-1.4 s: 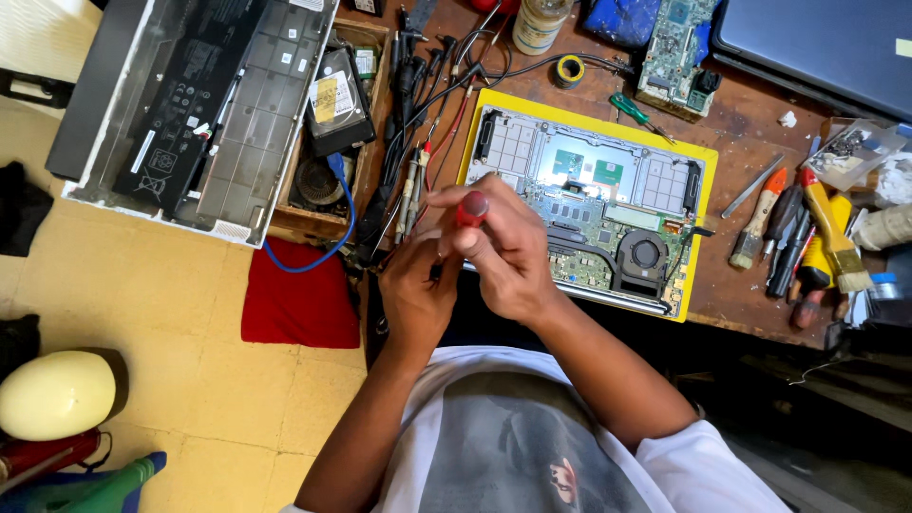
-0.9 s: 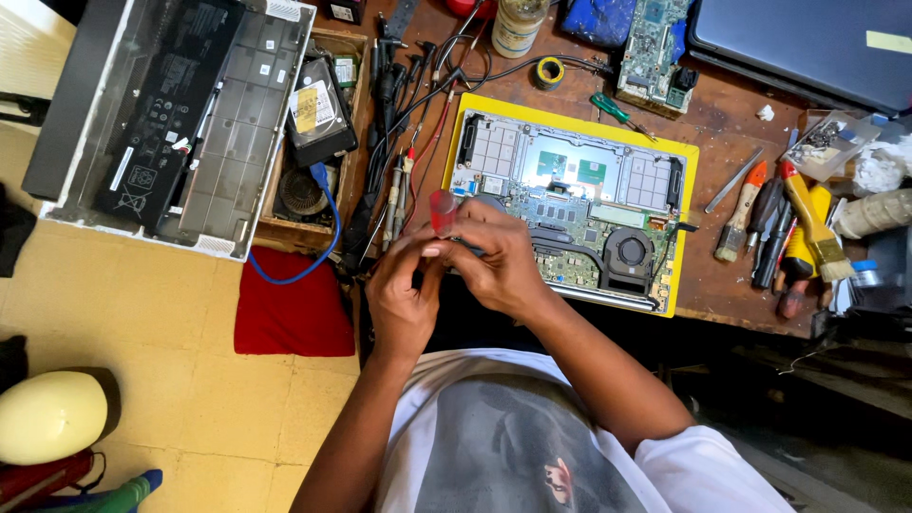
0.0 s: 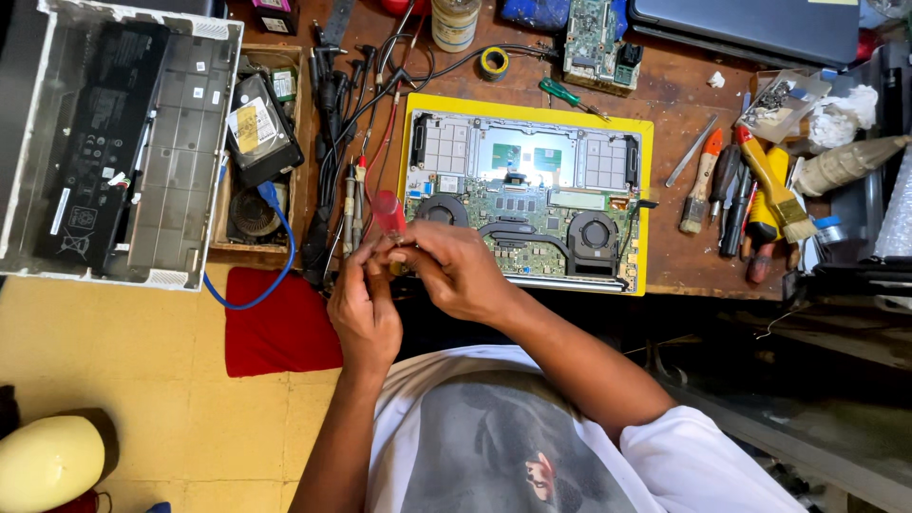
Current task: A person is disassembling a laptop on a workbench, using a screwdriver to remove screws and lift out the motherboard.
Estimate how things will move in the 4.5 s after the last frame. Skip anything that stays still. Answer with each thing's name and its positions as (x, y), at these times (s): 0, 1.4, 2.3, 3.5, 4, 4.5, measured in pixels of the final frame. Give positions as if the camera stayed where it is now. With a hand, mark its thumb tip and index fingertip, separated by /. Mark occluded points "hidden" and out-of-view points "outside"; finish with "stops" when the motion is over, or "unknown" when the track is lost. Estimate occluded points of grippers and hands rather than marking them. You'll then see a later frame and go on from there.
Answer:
red-handled screwdriver: (390, 232) (779, 141) (718, 158) (708, 148) stops
left hand: (371, 258)/(375, 245) (416, 172)/(426, 158) (410, 178)/(422, 168) (411, 145)/(421, 166) (408, 141)/(416, 165) (417, 130)/(409, 164)
right hand: (392, 247)/(387, 251) (714, 190)/(712, 165) (671, 222)/(671, 199) (638, 155)/(639, 164) (645, 154)/(648, 172) (664, 140)/(671, 153)

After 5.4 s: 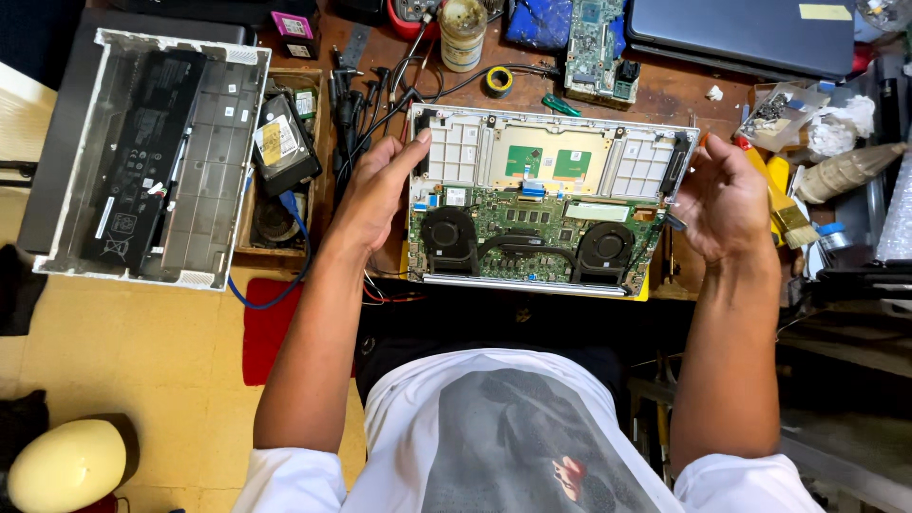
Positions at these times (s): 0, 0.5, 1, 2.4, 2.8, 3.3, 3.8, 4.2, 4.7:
opened silver laptop chassis: (542, 198) (535, 199) (527, 209) stops
left hand: (427, 134)/(402, 165) (416, 151)/(423, 159) (422, 181)/(419, 167) (565, 291)/(574, 256) (424, 295)/(420, 253) (423, 285)/(414, 271) (436, 279)/(418, 244) (406, 245)/(415, 231) (395, 252)/(407, 232)
right hand: (714, 137)/(675, 144) (707, 143)/(671, 161) (641, 178)/(658, 165) (673, 278)/(686, 303) (455, 295)/(456, 269) (435, 291)/(444, 274) (474, 212)/(463, 212) (490, 189)/(483, 188) (474, 176)/(486, 185)

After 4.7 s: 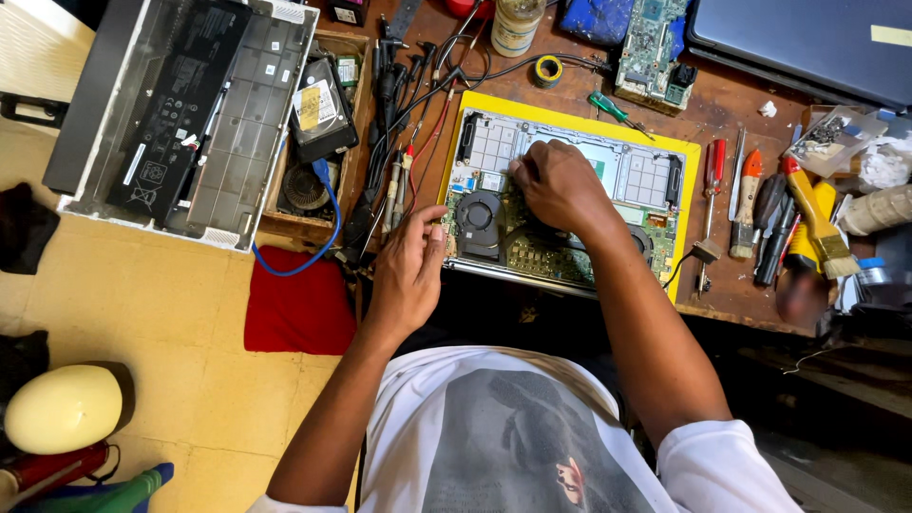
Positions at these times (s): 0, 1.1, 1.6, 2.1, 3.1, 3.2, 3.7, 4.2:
right hand: (517, 166)/(527, 176) (516, 168)/(527, 180) (513, 168)/(525, 178) (523, 193)/(519, 188) (488, 173)/(479, 170) (487, 170)/(478, 170) (480, 161)/(476, 168) (491, 155)/(484, 162)

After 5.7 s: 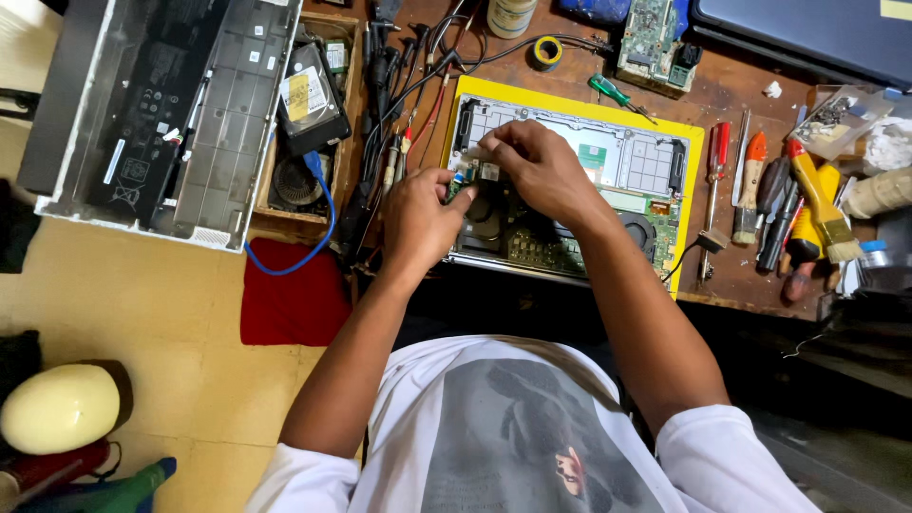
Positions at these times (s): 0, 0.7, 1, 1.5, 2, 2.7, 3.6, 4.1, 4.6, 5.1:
red-handled screwdriver: (714, 192) (714, 192) (714, 192) (714, 192) (714, 192) (714, 192) (854, 150) (830, 333) (635, 263) (635, 259)
left hand: (474, 197)/(454, 184) (470, 175)/(465, 181) (468, 170)/(456, 159) (510, 165)/(502, 168) (517, 166)/(507, 171) (535, 152)/(522, 164) (546, 236)/(552, 229) (543, 249)/(559, 240) (540, 252)/(557, 245) (542, 251)/(561, 248)
right hand: (490, 142)/(484, 149) (613, 249)/(599, 256) (596, 278)/(587, 283) (595, 279)/(587, 284) (582, 279)/(574, 278) (580, 294)/(569, 292) (814, 199)/(815, 205) (732, 275)/(726, 278) (584, 259)/(583, 260) (585, 257)/(583, 260)

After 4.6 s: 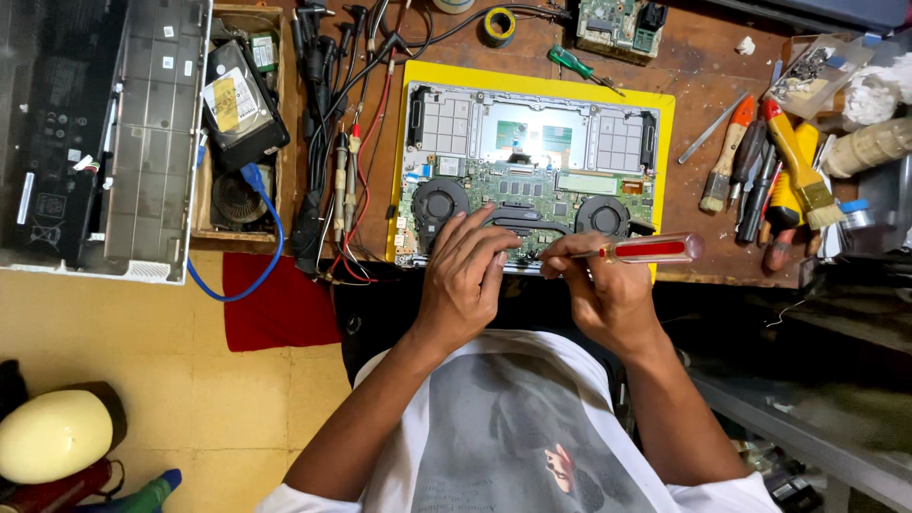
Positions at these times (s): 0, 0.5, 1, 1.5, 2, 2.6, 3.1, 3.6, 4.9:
red-handled screwdriver: (606, 252) (607, 249) (597, 258) (603, 262) (595, 263) (577, 247) (567, 240) (563, 248) (702, 182)
left hand: (503, 252)/(521, 243) (505, 251)/(525, 246) (508, 253)/(525, 245) (546, 257)/(541, 270) (543, 264)/(562, 266) (546, 260)/(559, 266) (552, 246)/(552, 268) (550, 254)/(527, 273) (538, 265)/(530, 250)
right hand: (550, 256)/(549, 258) (550, 254)/(548, 258) (541, 259)/(540, 261) (664, 304)/(597, 246) (635, 272)/(575, 278) (553, 251)/(555, 263) (544, 248)/(535, 257) (538, 254)/(536, 268) (624, 215)/(618, 204)

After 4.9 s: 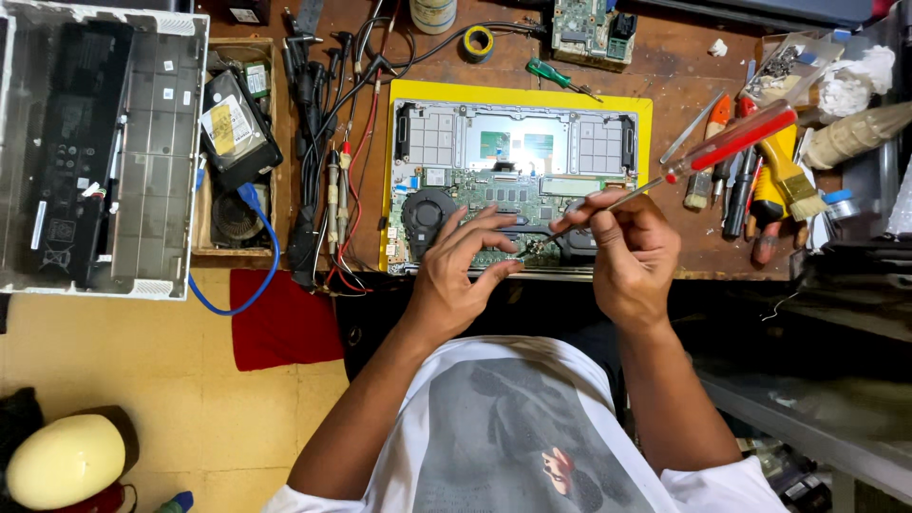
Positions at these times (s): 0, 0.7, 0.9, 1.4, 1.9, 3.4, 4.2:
red-handled screwdriver: (667, 177) (681, 173) (691, 172) (694, 144) (672, 164) (681, 171) (681, 171)
left hand: (521, 266)/(513, 253) (527, 246)/(521, 246) (540, 242)/(528, 237) (501, 223)/(490, 201) (486, 200)/(475, 171) (491, 168)/(480, 177) (493, 163)/(487, 180)
right hand: (599, 213)/(592, 203) (617, 204)/(615, 192) (619, 205)/(618, 191) (691, 189)/(698, 172) (673, 192)/(684, 178) (529, 226)/(546, 225) (544, 228)/(557, 223)

